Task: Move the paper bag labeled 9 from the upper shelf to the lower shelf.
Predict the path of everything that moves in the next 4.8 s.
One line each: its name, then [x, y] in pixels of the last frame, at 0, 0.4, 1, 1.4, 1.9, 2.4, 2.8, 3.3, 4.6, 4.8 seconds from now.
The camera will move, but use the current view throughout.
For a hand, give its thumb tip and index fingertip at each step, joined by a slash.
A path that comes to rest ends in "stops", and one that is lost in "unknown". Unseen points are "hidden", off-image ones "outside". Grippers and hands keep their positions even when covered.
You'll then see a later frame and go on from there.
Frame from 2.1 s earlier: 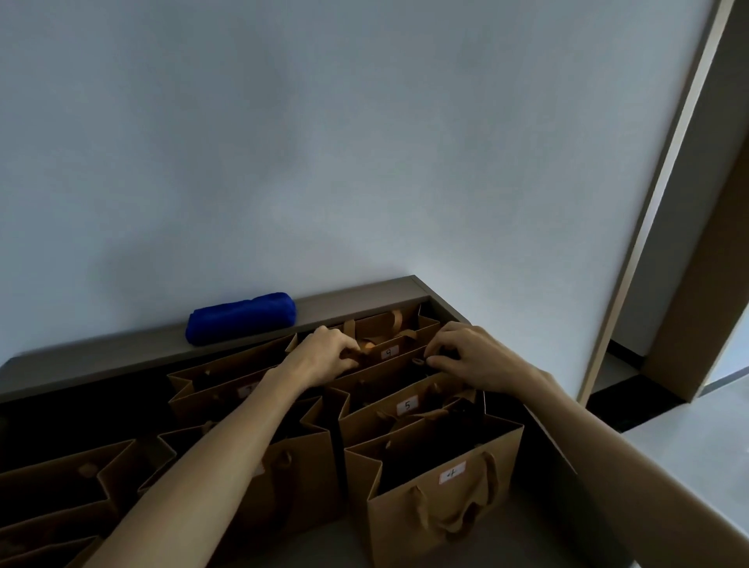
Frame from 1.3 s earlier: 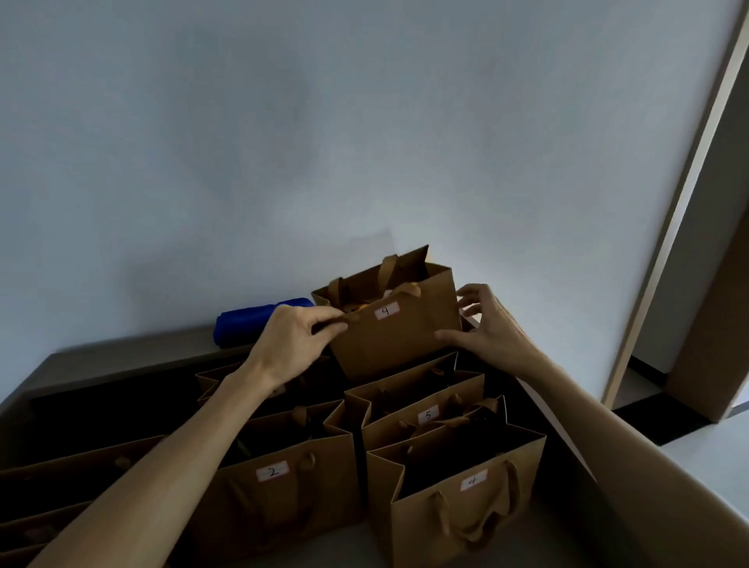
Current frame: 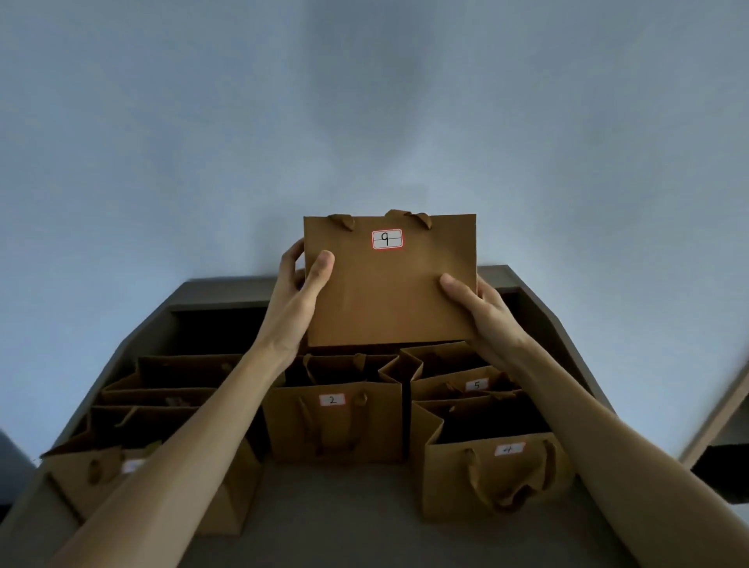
paper bag labeled 9: [391, 279] [354, 315] [232, 501] outside outside outside outside outside outside outside
left hand: [331, 253]/[319, 243] [278, 289]/[276, 267] [56, 532]/[161, 379] outside/[119, 460] outside outside outside outside outside outside
right hand: [442, 280]/[437, 270] [410, 322]/[414, 301] outside/[363, 440] outside/[367, 524] outside outside outside outside outside outside

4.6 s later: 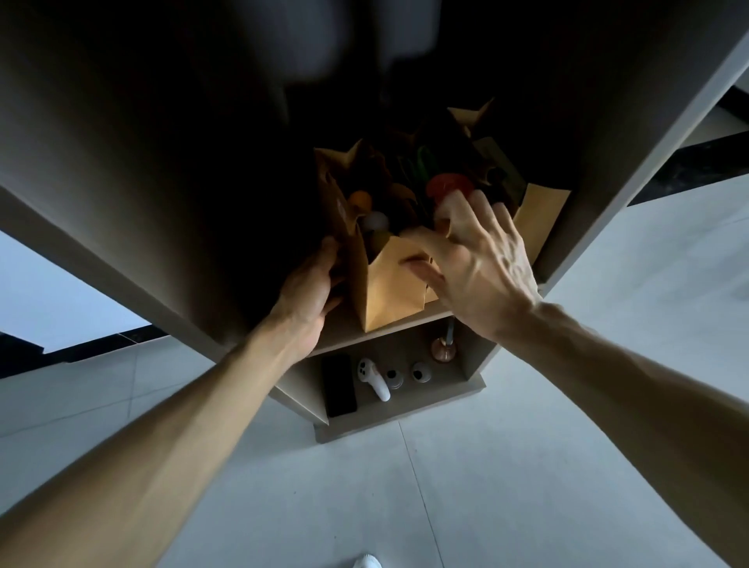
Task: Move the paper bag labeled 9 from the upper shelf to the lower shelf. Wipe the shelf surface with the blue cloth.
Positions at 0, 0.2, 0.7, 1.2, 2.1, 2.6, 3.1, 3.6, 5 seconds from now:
paper bag labeled 9: [377, 246] [379, 236] [387, 235] [387, 235] [387, 235] hidden hidden hidden hidden
right hand: [415, 265]/[413, 229] [410, 256]/[410, 215] [438, 188]/[433, 175] unknown

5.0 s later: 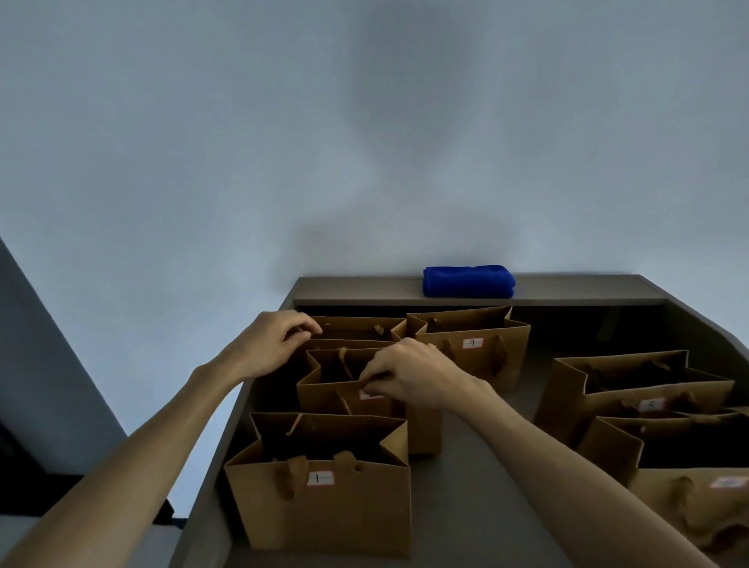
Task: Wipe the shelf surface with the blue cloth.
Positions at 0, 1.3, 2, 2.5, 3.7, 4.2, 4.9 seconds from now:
paper bag labeled 2: [365, 401] [332, 372] stops
paper bag labeled 4: [679, 486] [690, 493] [697, 499] [706, 496] [524, 466] [498, 456] [467, 451]
paper bag labeled 5: [632, 392] [632, 392] [613, 384] [525, 392] [423, 358] stops
left hand: [309, 333]/[320, 330] [556, 372]/[567, 364] [569, 363]/[569, 359] [480, 350]/[484, 342] [346, 493]/[363, 491] [345, 495]/[373, 514] [436, 373]/[451, 376]
right hand: [367, 383]/[356, 376] [644, 367]/[630, 361] [684, 395]/[671, 391] [679, 415]/[672, 410] [629, 376]/[619, 358] [548, 404]/[533, 412] [490, 276]/[489, 257]

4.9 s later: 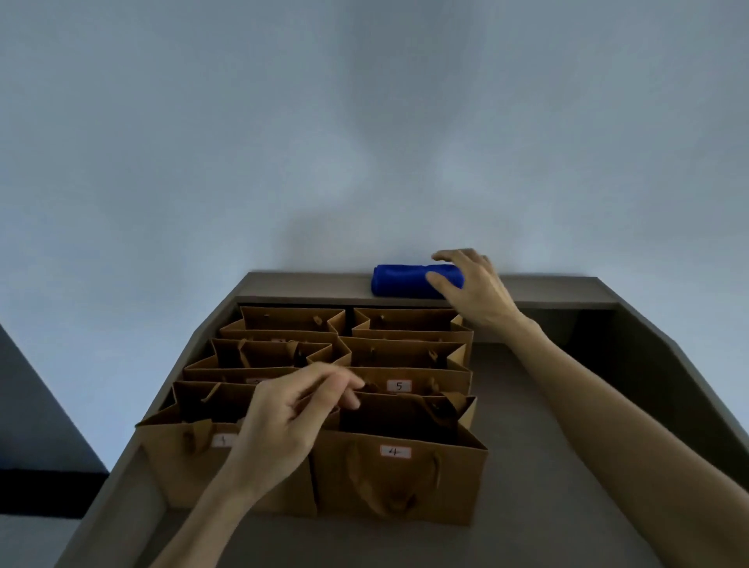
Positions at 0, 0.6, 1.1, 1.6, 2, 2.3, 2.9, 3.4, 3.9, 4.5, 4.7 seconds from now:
blue cloth: [415, 281] [421, 289] [547, 464] [532, 533] [560, 464] outside [574, 461] [518, 368] [516, 354] [559, 406] [606, 495]
left hand: [343, 381]/[363, 384] [443, 367]/[443, 349] [482, 384]/[478, 357] [480, 389]/[477, 361] [481, 389]/[476, 361] [485, 384]/[475, 359] [483, 342]/[472, 314] [478, 344]/[474, 311] [477, 343]/[476, 313] [477, 342]/[475, 314] [482, 337]/[474, 313]
right hand: [432, 275]/[434, 256] [430, 300]/[429, 271] [546, 494]/[560, 454] [508, 540]/[502, 493] [547, 456]/[553, 432] outside/[520, 527] [551, 469]/[548, 429] [502, 369]/[507, 349] [517, 360]/[516, 339] [551, 418]/[553, 388] [598, 518]/[594, 470]

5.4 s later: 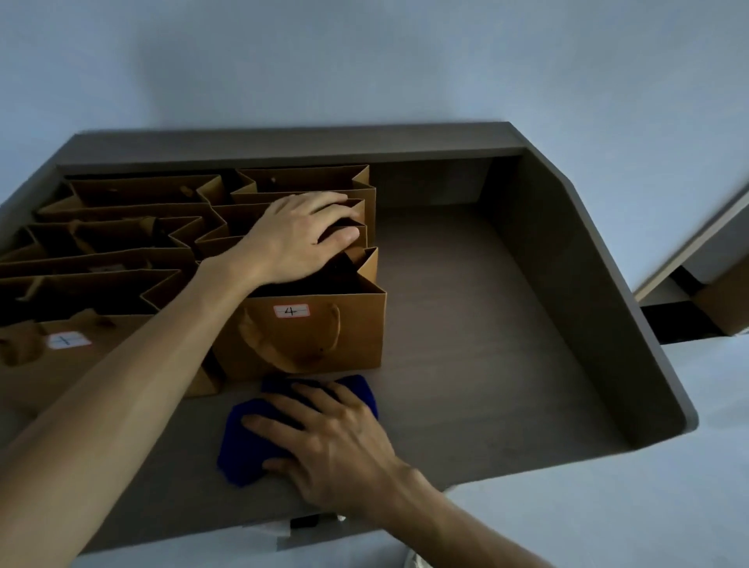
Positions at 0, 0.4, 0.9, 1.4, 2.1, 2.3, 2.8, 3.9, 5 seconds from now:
blue cloth: [281, 431] [516, 408] [290, 448] [489, 410] [314, 443] [337, 431] [337, 431] [337, 431] [305, 432]
paper bag labeled 4: [302, 326] [302, 326] [302, 326] [302, 326] [302, 326] [302, 326] [303, 325] [491, 321] [523, 327]
paper bag labeled 5: [240, 226] [240, 226] [240, 226] [240, 226] [240, 226] [328, 229] [317, 232] [478, 232] [491, 246]
paper bag labeled 7: [304, 184] [304, 184] [304, 184] [304, 184] [304, 184] [304, 184] [304, 184] [304, 184] [310, 221]
left hand: [354, 228]/[358, 208] [354, 232]/[359, 210] [353, 234]/[360, 213] [354, 232]/[358, 210] [316, 231]/[320, 230] [314, 231]/[316, 232] [306, 233]/[310, 242] [483, 236]/[478, 245] [294, 202]/[297, 180]
right hand: [268, 458]/[254, 413] [521, 433]/[508, 383] [278, 483]/[255, 436] [494, 436]/[475, 384] [288, 470]/[261, 421] [344, 326]/[333, 284] [367, 288]/[364, 286] [588, 300]/[578, 302] [311, 421]/[284, 401]

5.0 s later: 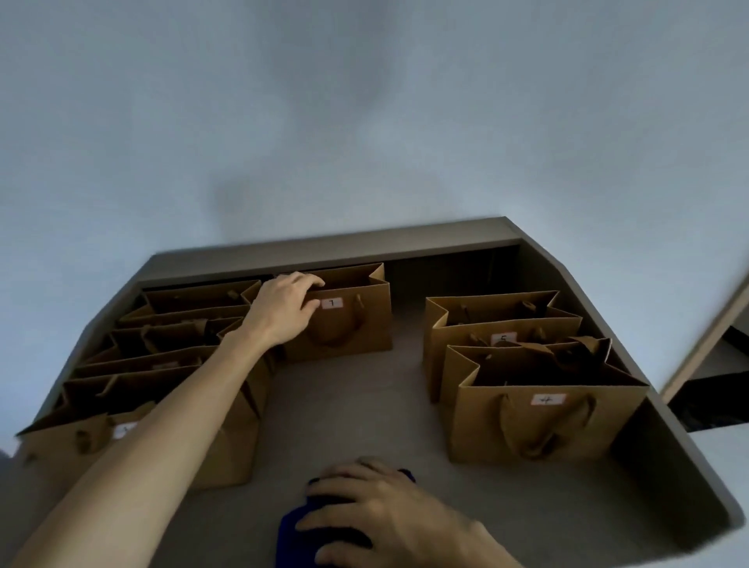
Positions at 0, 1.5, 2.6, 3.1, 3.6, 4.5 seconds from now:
blue cloth: [328, 525] hidden [328, 507] [365, 346] [374, 362] [323, 324]
paper bag labeled 7: [334, 314] [480, 283] stops

